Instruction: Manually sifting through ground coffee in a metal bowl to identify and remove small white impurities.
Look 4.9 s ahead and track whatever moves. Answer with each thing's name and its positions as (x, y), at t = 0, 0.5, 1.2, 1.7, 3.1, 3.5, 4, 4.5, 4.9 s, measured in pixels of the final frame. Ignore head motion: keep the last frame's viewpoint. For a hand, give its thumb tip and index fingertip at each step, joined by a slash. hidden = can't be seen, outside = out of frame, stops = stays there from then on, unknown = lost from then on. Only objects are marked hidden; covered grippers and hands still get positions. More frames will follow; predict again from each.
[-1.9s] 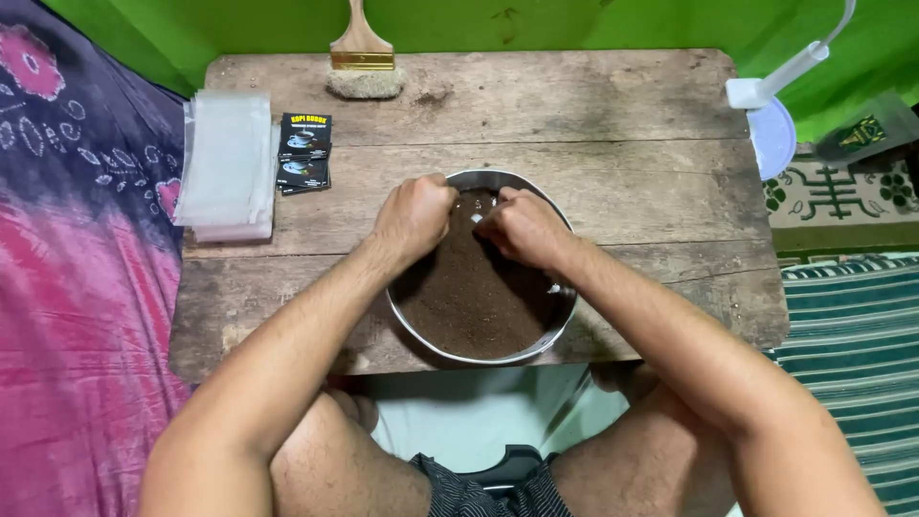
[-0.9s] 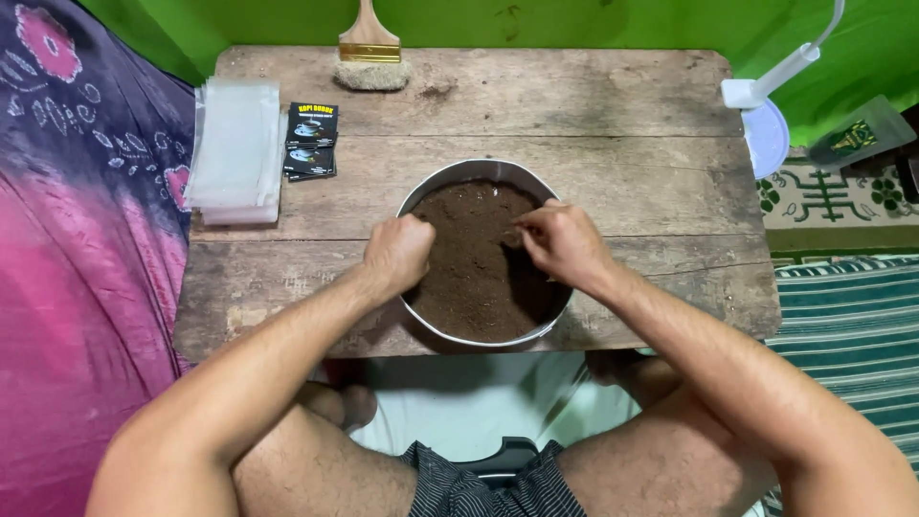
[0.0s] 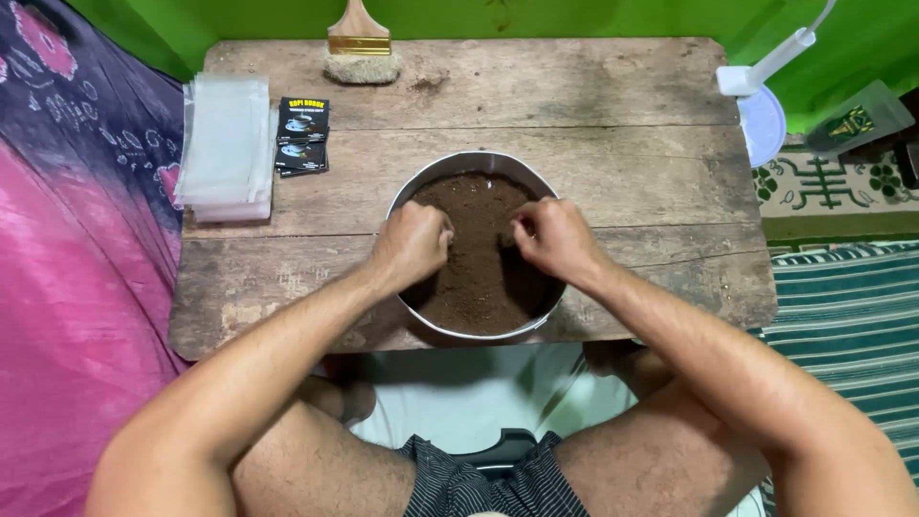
small metal spoon: (448, 238) (440, 227) (460, 246) (441, 236) (433, 251) (434, 246) (418, 242) (415, 242) (436, 249)
small metal spoon: (514, 230) hidden hidden (511, 236) (533, 239) (519, 235) (524, 224) (505, 248) (488, 269)
left hand: (449, 237)/(447, 241) (437, 225)/(433, 228) (457, 253)/(453, 255) (437, 235)/(431, 239) (430, 261)/(432, 254) (433, 253)/(437, 248) (416, 249)/(418, 245) (408, 249)/(411, 244) (425, 254)/(430, 248)
right hand: (518, 231)/(516, 228) (532, 223)/(533, 227) (504, 259)/(504, 263) (518, 244)/(517, 243) (540, 245)/(535, 235) (527, 236)/(521, 228) (541, 231)/(534, 226) (534, 247)/(527, 243) (505, 268)/(501, 266)

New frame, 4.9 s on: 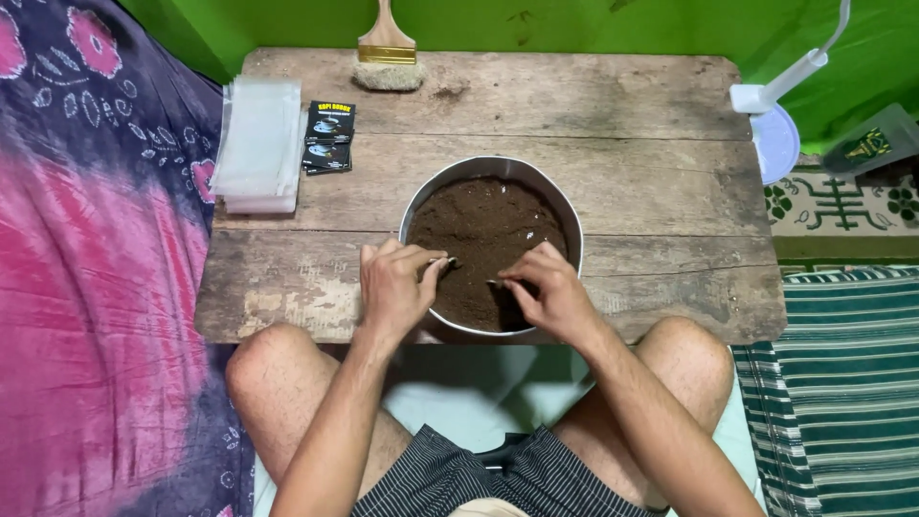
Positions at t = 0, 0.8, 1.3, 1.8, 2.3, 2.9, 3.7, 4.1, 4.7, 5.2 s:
small metal spoon: (447, 261) (457, 273) (475, 296) (453, 295) (428, 261) (408, 248) (406, 246) (418, 253) (425, 258) (426, 257)
small metal spoon: (495, 283) (498, 304) (513, 271) (499, 249) (472, 254) (475, 243) (465, 245) (503, 266) (478, 290) (517, 231)
left hand: (436, 266)/(441, 260) (454, 273)/(457, 272) (473, 292)/(474, 290) (452, 296)/(453, 293) (421, 260)/(424, 259) (401, 247)/(403, 245) (399, 243)/(400, 245) (411, 252)/(413, 252) (420, 257)/(422, 257) (420, 256)/(422, 256)
right hand: (511, 283)/(507, 280) (514, 295)/(511, 298) (527, 270)/(521, 270) (515, 253)/(508, 251) (485, 270)/(483, 268) (491, 250)/(484, 248) (480, 245)/(473, 242) (521, 263)/(516, 259) (497, 286)/(490, 282) (532, 232)/(526, 228)

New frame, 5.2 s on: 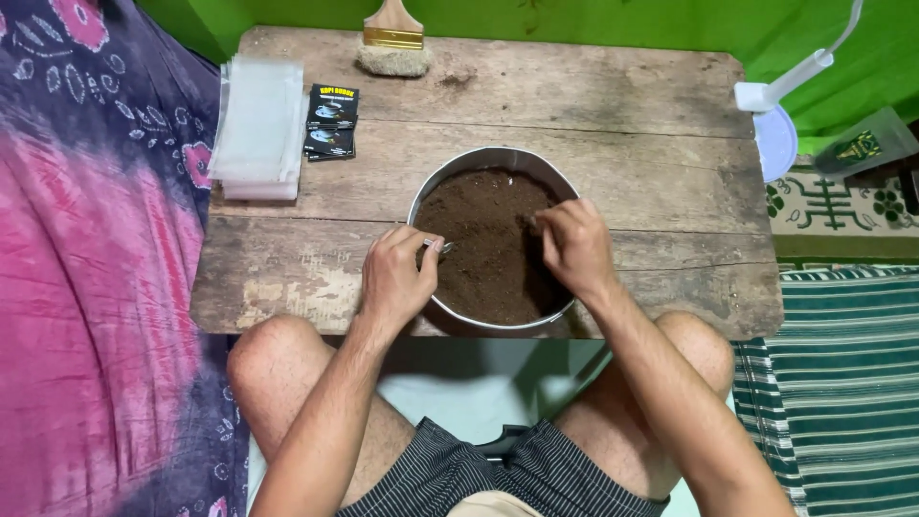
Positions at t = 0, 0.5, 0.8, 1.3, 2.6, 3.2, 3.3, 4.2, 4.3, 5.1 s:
small metal spoon: (531, 223) (510, 204) (507, 211) (498, 234) (526, 239) hidden hidden (545, 248) (542, 223) hidden
right hand: (547, 224)/(541, 220) (525, 207)/(519, 203) (519, 215)/(515, 212) (508, 232)/(504, 235) (534, 242)/(533, 243) (535, 273)/(533, 275) (537, 281)/(536, 283) (557, 248)/(560, 250) (555, 223)/(554, 223) (557, 265)/(562, 268)

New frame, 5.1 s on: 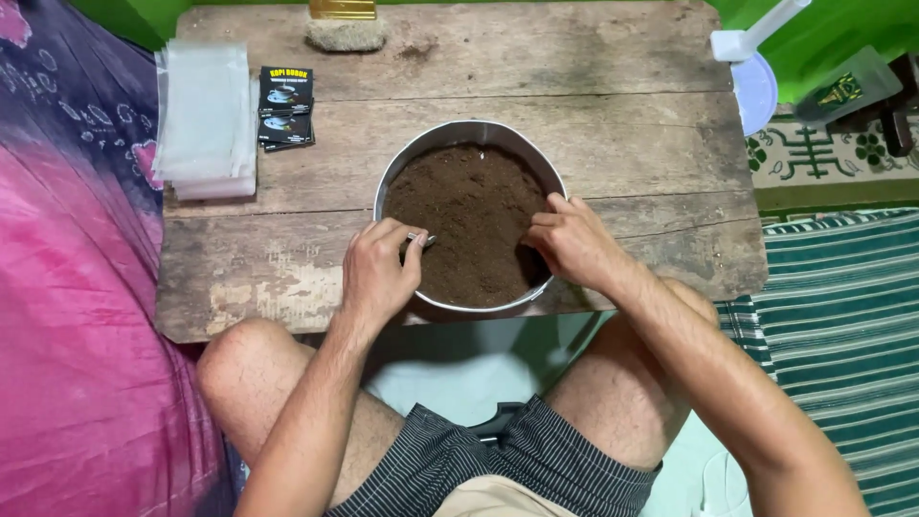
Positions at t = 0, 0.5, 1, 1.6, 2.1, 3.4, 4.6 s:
small metal spoon: (425, 240) (426, 240) (428, 239) (428, 236) (425, 237) (397, 220) (404, 227)
small metal spoon: hidden hidden hidden hidden (466, 253) hidden (433, 239)
left hand: (419, 242)/(422, 240) (420, 242)/(423, 241) (420, 241)/(424, 241) (422, 238)/(424, 238) (419, 237)/(422, 236) (390, 221)/(394, 218) (398, 227)/(401, 224)
right hand: (533, 243)/(538, 247) (491, 224)/(494, 229) (504, 253)/(509, 257) (501, 276)/(505, 280) (475, 254)/(476, 256) (440, 221)/(440, 223) (439, 242)/(433, 240)

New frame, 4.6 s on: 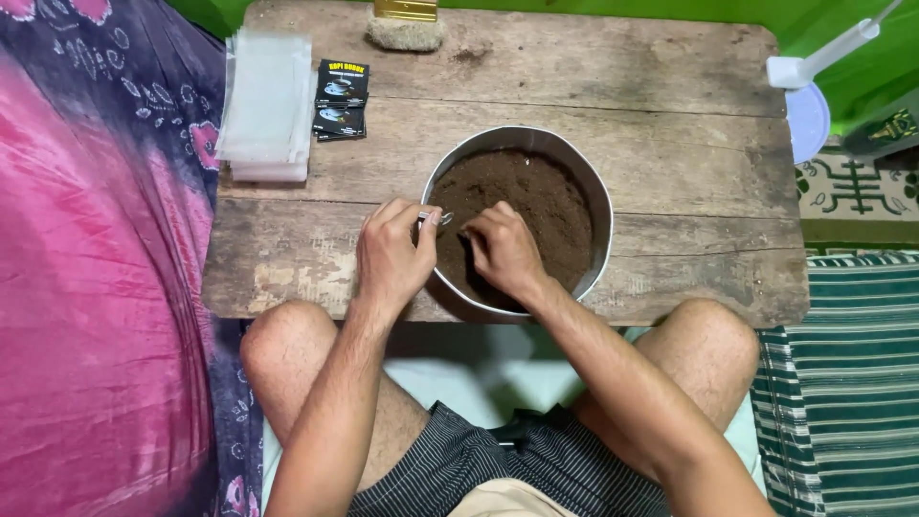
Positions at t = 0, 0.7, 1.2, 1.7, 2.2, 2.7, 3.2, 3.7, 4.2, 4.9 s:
small metal spoon: (441, 218) (439, 221) (456, 226) stops
small metal spoon: (465, 233) (494, 231) (525, 212) (510, 266) (502, 289) (511, 253) (520, 218) (529, 183) (510, 187) (490, 169)
left hand: (434, 217)/(438, 216) (433, 222)/(437, 219) (450, 229)/(454, 227) stops
right hand: (471, 236)/(466, 233) (505, 233)/(504, 233) (538, 216)/(534, 210) (528, 264)/(528, 262) (509, 288)/(518, 286) (545, 245)/(556, 250) (547, 198)/(559, 207) (537, 176)/(548, 180) (519, 180)/(531, 183) (499, 165)/(509, 167)

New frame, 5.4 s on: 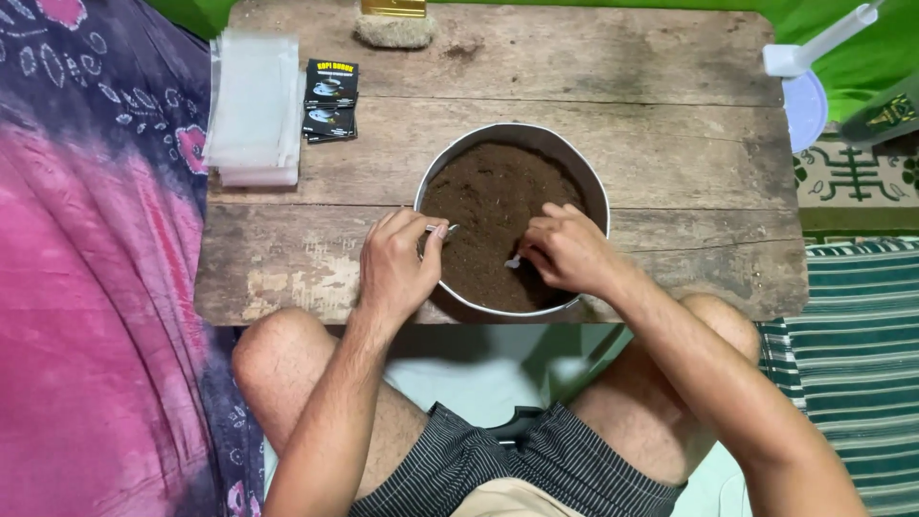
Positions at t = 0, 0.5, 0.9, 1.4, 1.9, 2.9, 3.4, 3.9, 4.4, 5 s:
small metal spoon: (447, 228) (434, 228) (440, 228) (437, 229) (436, 228) (526, 290) (541, 248) (496, 241) (490, 217) (446, 185)
small metal spoon: (514, 261) (501, 234) (483, 268) (461, 270) (470, 213) (552, 265) (562, 229) (555, 195) (543, 175) (536, 189)
left hand: (439, 232)/(443, 228) (425, 228)/(430, 224) (433, 227)/(437, 225) (429, 230)/(434, 226) (429, 230)/(435, 226) (521, 297)/(523, 293) (538, 250)/(537, 249) (490, 245)/(492, 243) (483, 223)/(487, 218) (444, 193)/(446, 189)
right hand: (527, 252)/(535, 252) (518, 225)/(531, 226) (494, 265)/(501, 261) (474, 257)/(483, 256) (481, 206)/(490, 208) (570, 259)/(578, 259) (574, 230)/(580, 229) (570, 194)/(575, 193) (558, 171)/(561, 171) (550, 193)/(561, 199)

